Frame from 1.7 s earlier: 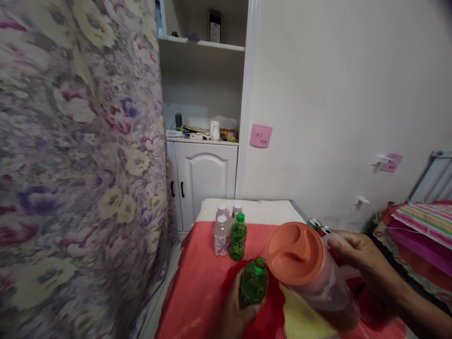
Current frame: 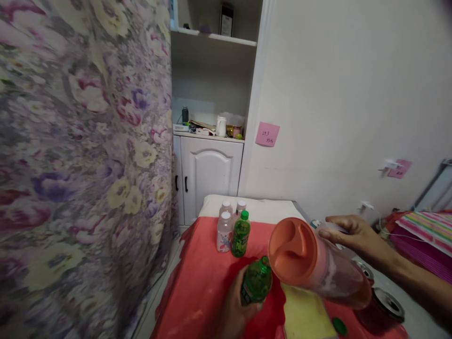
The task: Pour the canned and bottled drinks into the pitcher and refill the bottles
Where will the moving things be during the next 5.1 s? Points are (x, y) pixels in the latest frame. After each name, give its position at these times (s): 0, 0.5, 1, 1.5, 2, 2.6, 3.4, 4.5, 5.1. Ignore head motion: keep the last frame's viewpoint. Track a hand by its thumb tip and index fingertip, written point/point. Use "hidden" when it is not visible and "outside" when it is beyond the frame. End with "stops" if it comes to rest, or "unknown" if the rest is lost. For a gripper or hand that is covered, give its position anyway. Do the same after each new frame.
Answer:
clear pitcher with orange lid: (317, 265) (318, 263) (321, 262) (323, 261) (325, 260) stops
right hand: (319, 231)/(339, 245) (319, 229)/(338, 243) (321, 229)/(344, 241) stops

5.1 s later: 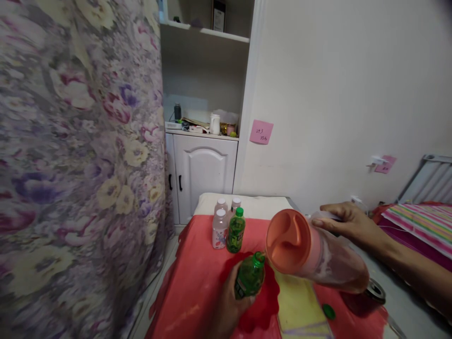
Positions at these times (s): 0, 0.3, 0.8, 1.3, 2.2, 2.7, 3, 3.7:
clear pitcher with orange lid: (316, 252) (316, 253) (316, 253) (317, 253) (318, 253) (318, 254) (319, 254) (306, 259)

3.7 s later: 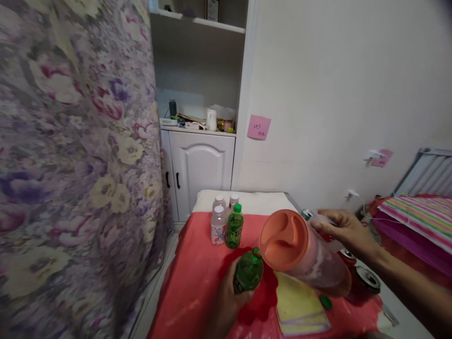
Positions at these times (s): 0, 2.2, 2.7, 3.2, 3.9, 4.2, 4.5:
clear pitcher with orange lid: (304, 253) (311, 239) stops
green bottle cap: (326, 301) (326, 301) (325, 297) (287, 282) (268, 255) stops
left hand: (257, 292)/(247, 256) (258, 282)/(245, 257) (258, 287)/(246, 259) (261, 293)/(249, 261) (264, 297)/(254, 260) stops
right hand: (311, 222)/(328, 235) (329, 296)/(324, 283) (326, 301)/(322, 294) (286, 292)/(280, 274) (267, 265)/(265, 252) (269, 266)/(258, 254) (270, 261)/(257, 261)

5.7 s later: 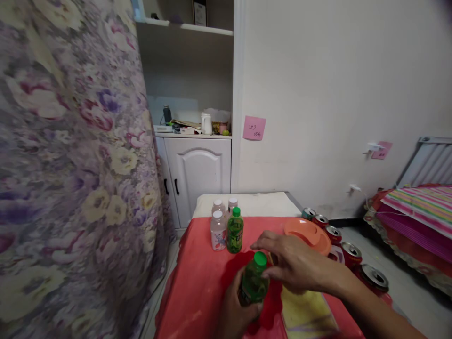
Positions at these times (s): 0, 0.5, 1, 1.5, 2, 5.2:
green plastic bottle: (254, 282) (254, 282) (252, 281) (253, 281) (258, 272) (299, 205)
green bottle cap: (260, 259) (260, 258) (257, 257) (257, 258) (262, 249) (302, 191)
left hand: (265, 307)/(255, 267) (263, 306)/(255, 266) (262, 306)/(254, 266) (261, 302)/(252, 267) (258, 297)/(243, 259) unknown
right hand: (263, 276)/(253, 255) (265, 269)/(260, 262) (259, 269)/(259, 258) (258, 267)/(252, 255) (261, 264)/(259, 253) (239, 219)/(230, 212)

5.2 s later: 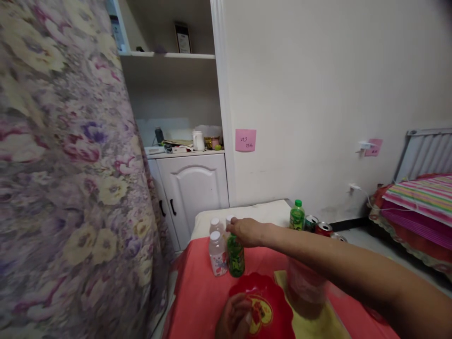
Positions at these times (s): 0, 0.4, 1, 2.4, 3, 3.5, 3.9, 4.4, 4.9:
green plastic bottle: (236, 256) (238, 256) (245, 281) (260, 312) (260, 313) (260, 315) (260, 313) (253, 305) (252, 298)
green bottle cap: hidden hidden (254, 252) (277, 289) (278, 286) (276, 288) (277, 287) outside (355, 318)
right hand: (239, 240)/(229, 233) (242, 238)/(237, 235) (259, 258)/(251, 255) (277, 301)/(269, 284) (274, 300)/(269, 284) (276, 299)/(263, 279) (280, 297)/(267, 279) (308, 335)/outside (354, 311)/(347, 313)

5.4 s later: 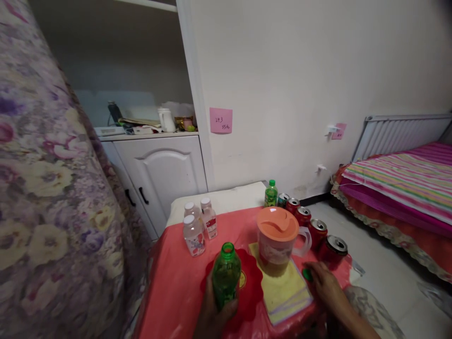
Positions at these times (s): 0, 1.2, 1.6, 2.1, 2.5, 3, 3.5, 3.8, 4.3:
clear pitcher with orange lid: (276, 239) (272, 236) (265, 232) (255, 252) (234, 275) hidden hidden hidden hidden
right hand: (312, 272)/(303, 266) (304, 231)/(304, 247) (300, 234)/(302, 248) (307, 227)/(306, 239) unknown

